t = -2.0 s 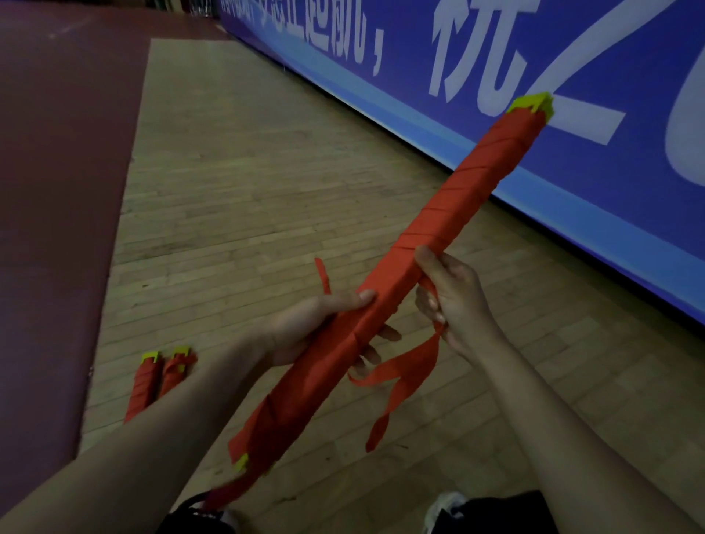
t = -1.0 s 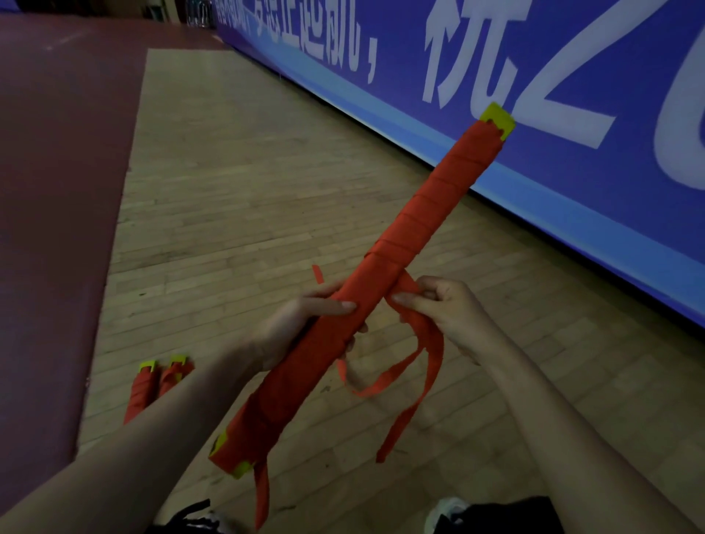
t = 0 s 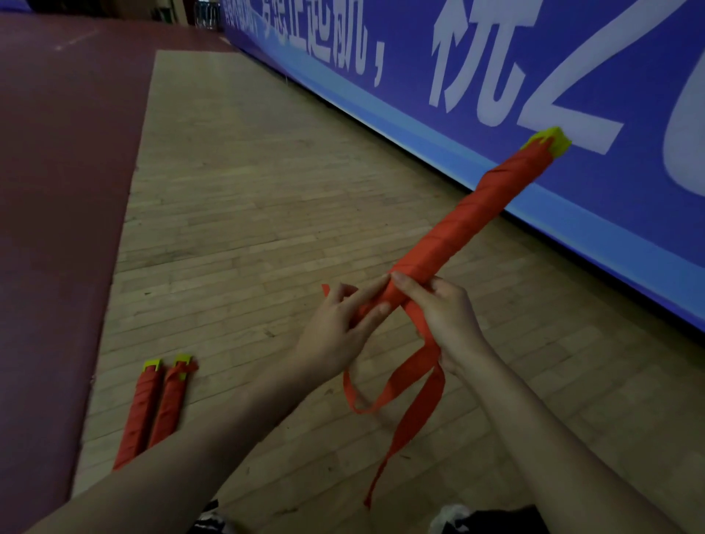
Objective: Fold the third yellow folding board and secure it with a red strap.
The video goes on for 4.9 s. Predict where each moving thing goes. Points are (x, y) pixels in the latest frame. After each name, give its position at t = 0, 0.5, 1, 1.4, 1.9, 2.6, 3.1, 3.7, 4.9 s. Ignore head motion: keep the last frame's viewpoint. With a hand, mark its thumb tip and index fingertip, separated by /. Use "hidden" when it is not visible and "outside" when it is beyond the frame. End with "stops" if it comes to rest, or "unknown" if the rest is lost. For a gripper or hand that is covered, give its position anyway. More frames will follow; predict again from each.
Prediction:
yellow folding board wrapped in red: (410, 275) (385, 272) (367, 280) (379, 284) (414, 275) (406, 268) (404, 270) (399, 272) (426, 248)
red strap: (426, 361) (422, 367) (424, 357) (434, 370) (422, 366) (430, 368) (432, 355) (438, 370) (425, 369)
left hand: (391, 308)/(388, 273) (365, 323)/(380, 324) (352, 322)/(369, 309) (364, 335)/(376, 285) (364, 327)/(373, 277) (380, 336)/(389, 331) (380, 333)/(386, 317) (380, 321)/(375, 284) (379, 307)/(396, 319)
right hand: (394, 273)/(390, 284) (390, 278)/(385, 273) (394, 307)/(392, 307) (382, 296)/(408, 317) (384, 273)/(391, 306) (418, 264)/(412, 276) (408, 300)/(407, 299) (393, 280)/(414, 312) (420, 255)/(416, 274)

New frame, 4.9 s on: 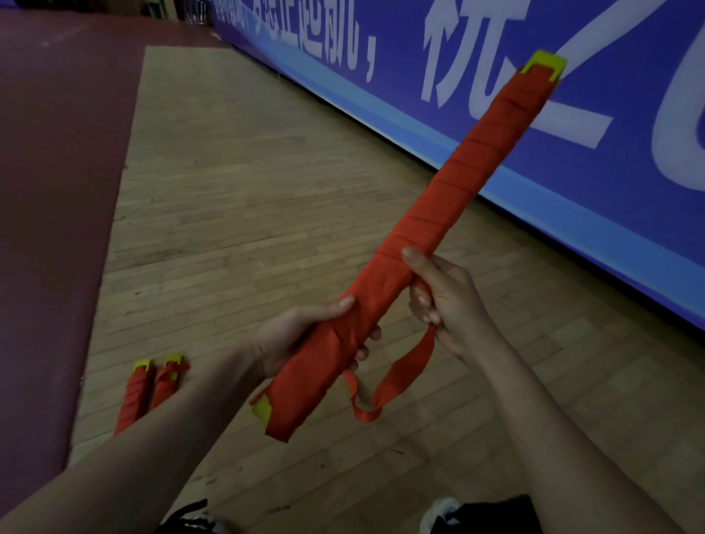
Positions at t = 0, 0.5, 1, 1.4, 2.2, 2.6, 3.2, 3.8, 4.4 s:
yellow folding board wrapped in red: (410, 244) (395, 247) (383, 249) (384, 244) (418, 248) (424, 226) (378, 250) (365, 224) (408, 213)
red strap: (410, 366) (427, 353) (444, 362) (436, 367) (407, 371) (419, 374) (412, 379) (415, 368) (377, 357)
right hand: (404, 251)/(401, 271) (410, 277)/(390, 294) (397, 287)/(405, 290) (393, 269)/(397, 294) (386, 257)/(395, 294) (392, 261)/(396, 289) (368, 287)/(361, 297) (359, 275)/(365, 288) (349, 250)/(359, 281)

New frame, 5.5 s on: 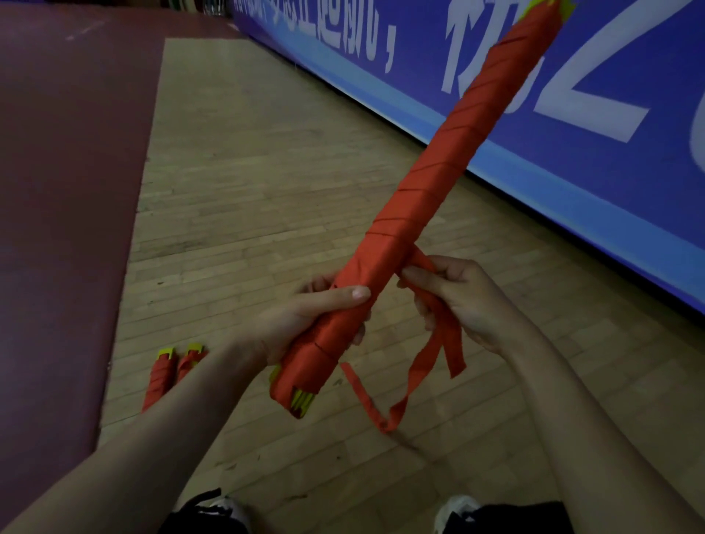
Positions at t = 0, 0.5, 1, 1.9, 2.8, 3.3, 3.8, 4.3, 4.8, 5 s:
yellow folding board wrapped in red: (419, 200) (430, 216) (459, 229) (425, 209) (421, 199) (460, 200) (422, 214) (431, 225) (417, 202) (410, 214)
red strap: (438, 336) (432, 368) (429, 363) (433, 330) (440, 371) (427, 364) (430, 365) (392, 357) (404, 347) (426, 341)
left hand: (376, 301)/(374, 295) (391, 312)/(367, 283) (409, 305)/(386, 279) (378, 277)/(380, 296) (382, 284)/(358, 292) (396, 294)/(378, 289) (388, 320)/(392, 280) (379, 326)/(384, 278) (368, 314)/(385, 285) (370, 312)/(382, 276)
right hand: (402, 268)/(398, 282) (389, 253)/(404, 302) (397, 252)/(400, 287) (401, 276)/(385, 284) (391, 256)/(410, 297) (400, 251)/(400, 272) (387, 263)/(379, 274) (404, 290)/(397, 296) (395, 306)/(401, 293) (388, 308)/(381, 308)

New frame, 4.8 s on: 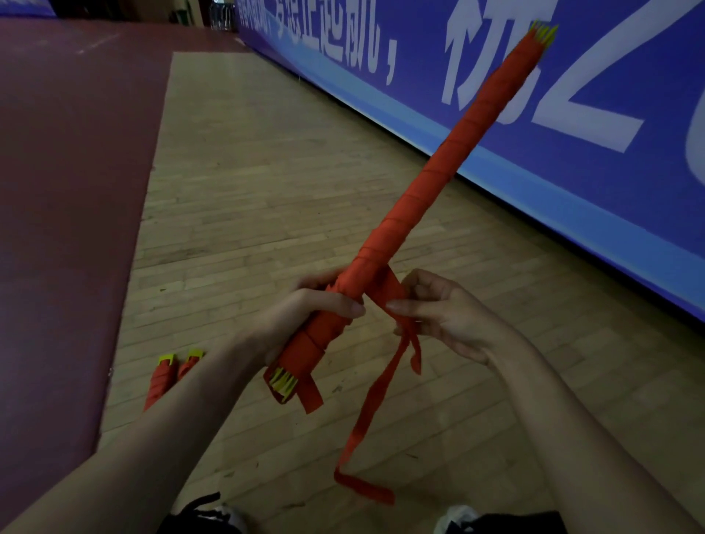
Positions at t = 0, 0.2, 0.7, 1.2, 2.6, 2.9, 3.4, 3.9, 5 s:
yellow folding board wrapped in red: (410, 209) (403, 221) (414, 229) (428, 240) (452, 213) (446, 217) (438, 230) (467, 210) (433, 224)
red strap: (399, 350) (420, 345) (432, 393) (431, 394) (447, 384) (454, 383) (429, 373) (416, 354) (425, 370)
left hand: (362, 317)/(379, 289) (364, 316)/(377, 280) (390, 319)/(347, 283) (381, 321)/(357, 277) (382, 296)/(390, 306) (393, 307)/(394, 290) (381, 312)/(355, 283) (387, 292)/(377, 290) (390, 323)/(380, 293)
right hand: (389, 310)/(396, 298) (382, 312)/(377, 313) (379, 275)/(385, 306) (394, 269)/(402, 318) (414, 264)/(407, 287) (408, 283)/(396, 291) (389, 268)/(386, 311) (393, 268)/(403, 290) (407, 287)/(396, 297)

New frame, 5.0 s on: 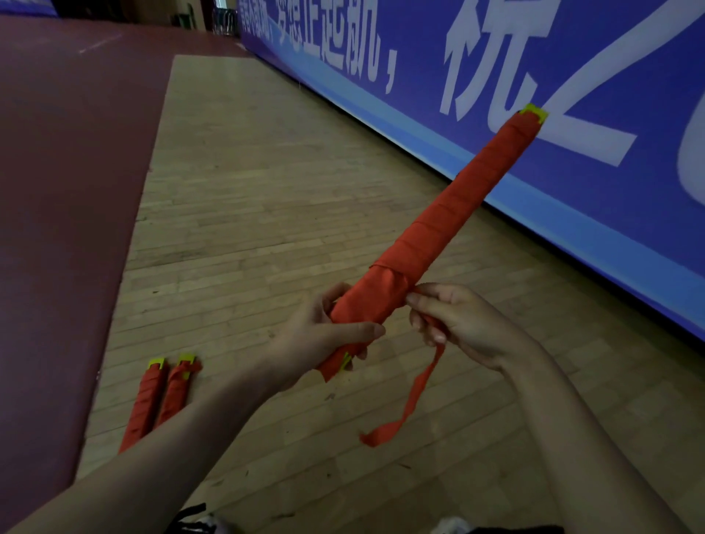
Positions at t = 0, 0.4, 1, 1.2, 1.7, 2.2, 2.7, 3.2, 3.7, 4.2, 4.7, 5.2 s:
yellow folding board wrapped in red: (432, 233) (429, 243) (430, 228) (425, 229) (427, 221) (447, 239) (433, 217) (419, 233) (421, 249) (451, 227) (430, 231) (410, 214)
red strap: (421, 381) (430, 380) (392, 394) (396, 388) (427, 407) (409, 401) (399, 399) (398, 390) (417, 386) (407, 394) (400, 389) (419, 374)
left hand: (386, 333)/(377, 301) (378, 331)/(362, 297) (411, 327)/(396, 316) (384, 308)/(396, 326) (395, 331)/(383, 307) (384, 338)/(361, 296) (382, 299)/(374, 308) (369, 304)/(377, 310) (381, 327)/(361, 298) (391, 311)/(356, 292) (365, 296)/(383, 326) (386, 305)/(377, 307)
right hand: (404, 296)/(393, 306) (401, 291)/(385, 316) (386, 277)/(399, 302) (385, 278)/(396, 302) (388, 284)/(386, 316) (372, 280)/(381, 324) (373, 272)/(388, 309) (386, 274)/(379, 302) (379, 269)/(375, 323) (378, 269)/(383, 304) (381, 269)/(380, 301) (385, 267)/(388, 306)

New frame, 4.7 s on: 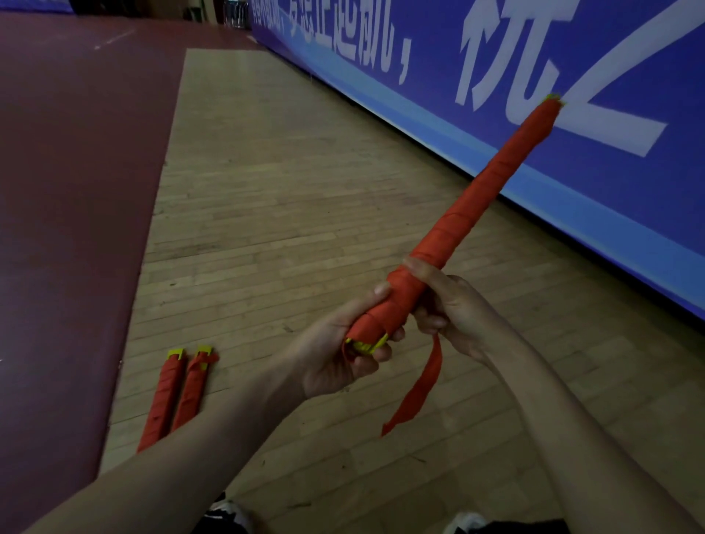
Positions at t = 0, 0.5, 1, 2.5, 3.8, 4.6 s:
yellow folding board wrapped in red: (457, 222) (435, 206) (443, 237) (329, 343) (326, 359) (330, 336)
red strap: (424, 383) (442, 368) (439, 386) (459, 405) (433, 376) (464, 362)
left hand: (389, 289)/(406, 319) (410, 298)/(399, 300) (402, 329)/(372, 308) (367, 322)/(370, 284) (376, 336)/(397, 310) (380, 303)/(380, 277)
right hand: (406, 261)/(402, 294) (408, 260)/(411, 299) (388, 269)/(398, 313) (404, 273)/(381, 313) (402, 276)/(420, 276) (413, 262)/(424, 248)

